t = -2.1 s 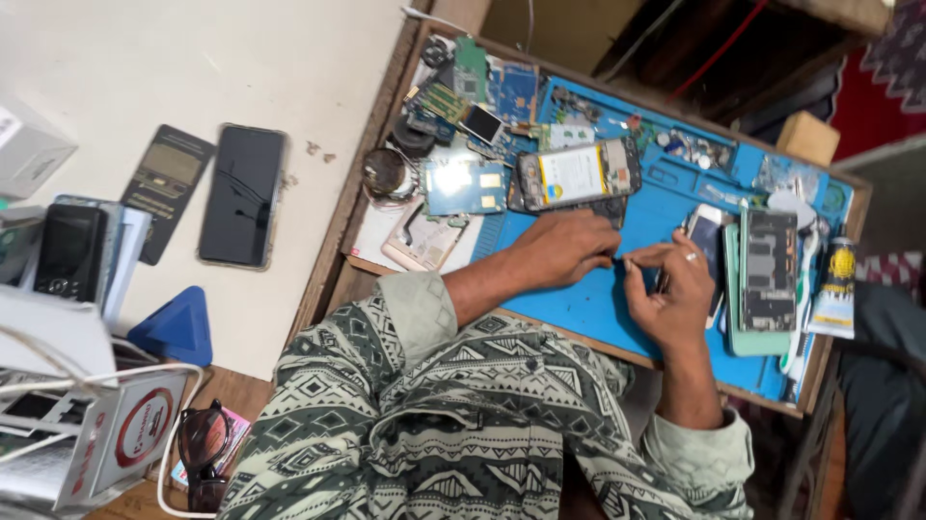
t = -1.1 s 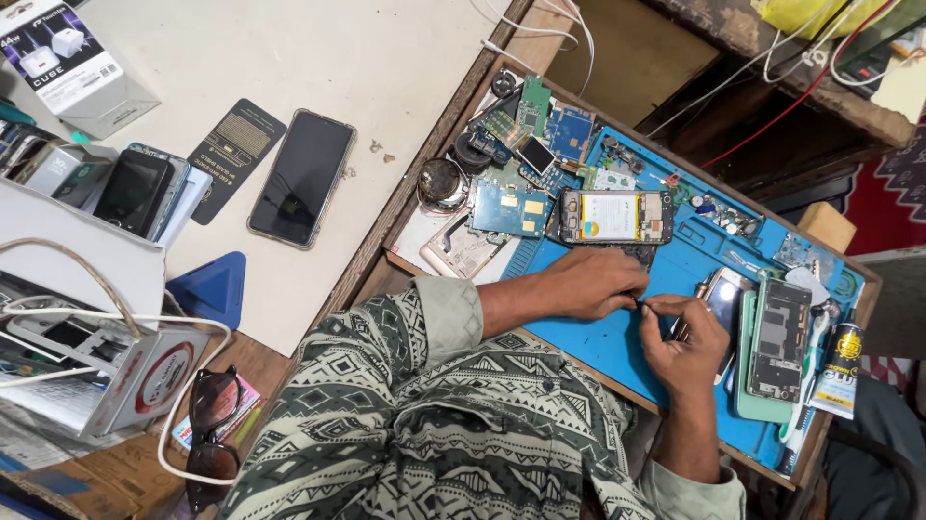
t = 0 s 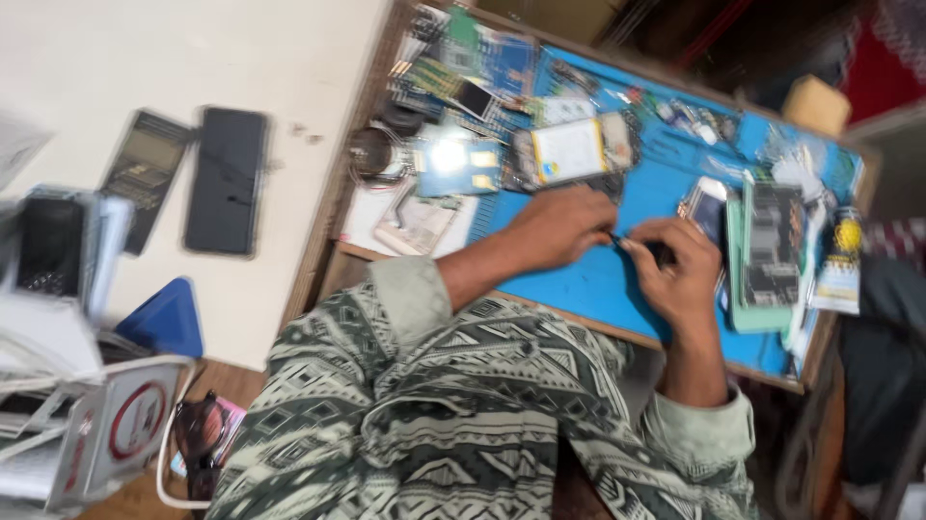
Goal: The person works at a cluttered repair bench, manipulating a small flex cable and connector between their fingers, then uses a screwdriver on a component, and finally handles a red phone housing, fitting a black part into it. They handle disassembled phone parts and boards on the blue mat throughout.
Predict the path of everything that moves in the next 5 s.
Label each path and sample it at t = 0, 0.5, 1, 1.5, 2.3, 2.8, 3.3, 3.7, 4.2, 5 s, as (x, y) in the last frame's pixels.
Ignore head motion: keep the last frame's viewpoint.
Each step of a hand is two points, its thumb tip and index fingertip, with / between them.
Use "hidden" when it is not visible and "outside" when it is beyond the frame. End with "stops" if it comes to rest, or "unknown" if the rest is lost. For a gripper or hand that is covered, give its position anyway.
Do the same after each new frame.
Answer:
small green circuit board: (616, 240) (624, 249) (626, 251) (619, 252) (616, 250) (628, 252) (630, 253) (632, 254) (624, 249) (621, 249)
right hand: (629, 245)/(636, 242) (634, 252)/(640, 247) (639, 259)/(646, 252) (628, 261)/(633, 255) (622, 257)/(630, 252) (659, 242)/(662, 235) (667, 248)/(674, 247) (650, 260)/(655, 253) (635, 250)/(643, 242) (632, 250)/(640, 245)

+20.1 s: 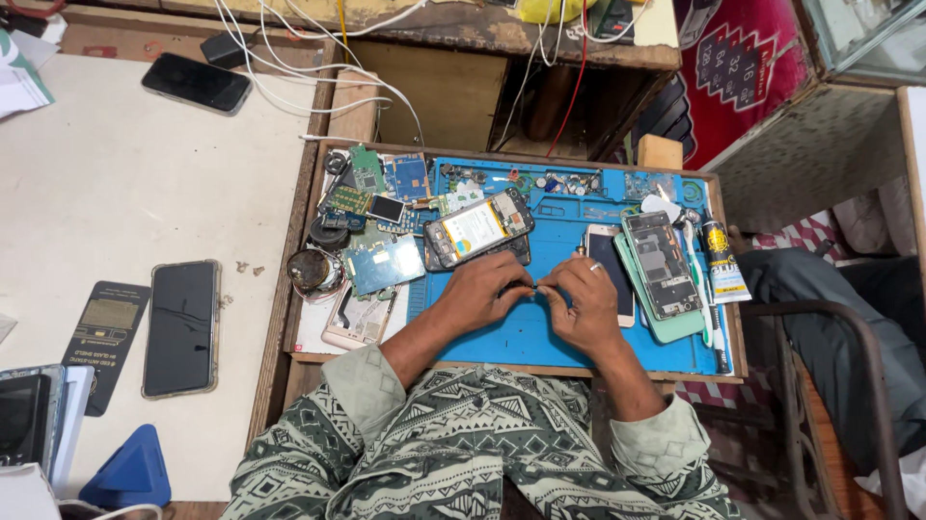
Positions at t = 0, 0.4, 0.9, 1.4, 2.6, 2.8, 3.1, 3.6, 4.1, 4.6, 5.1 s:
right hand: (542, 287)/(545, 284) (543, 288)/(543, 286) (544, 283)/(546, 283) (573, 277)/(576, 275) (549, 286)/(556, 283) (547, 287)/(556, 284) (546, 288)/(555, 286) (550, 287)/(553, 285) (549, 276)/(550, 271) stops

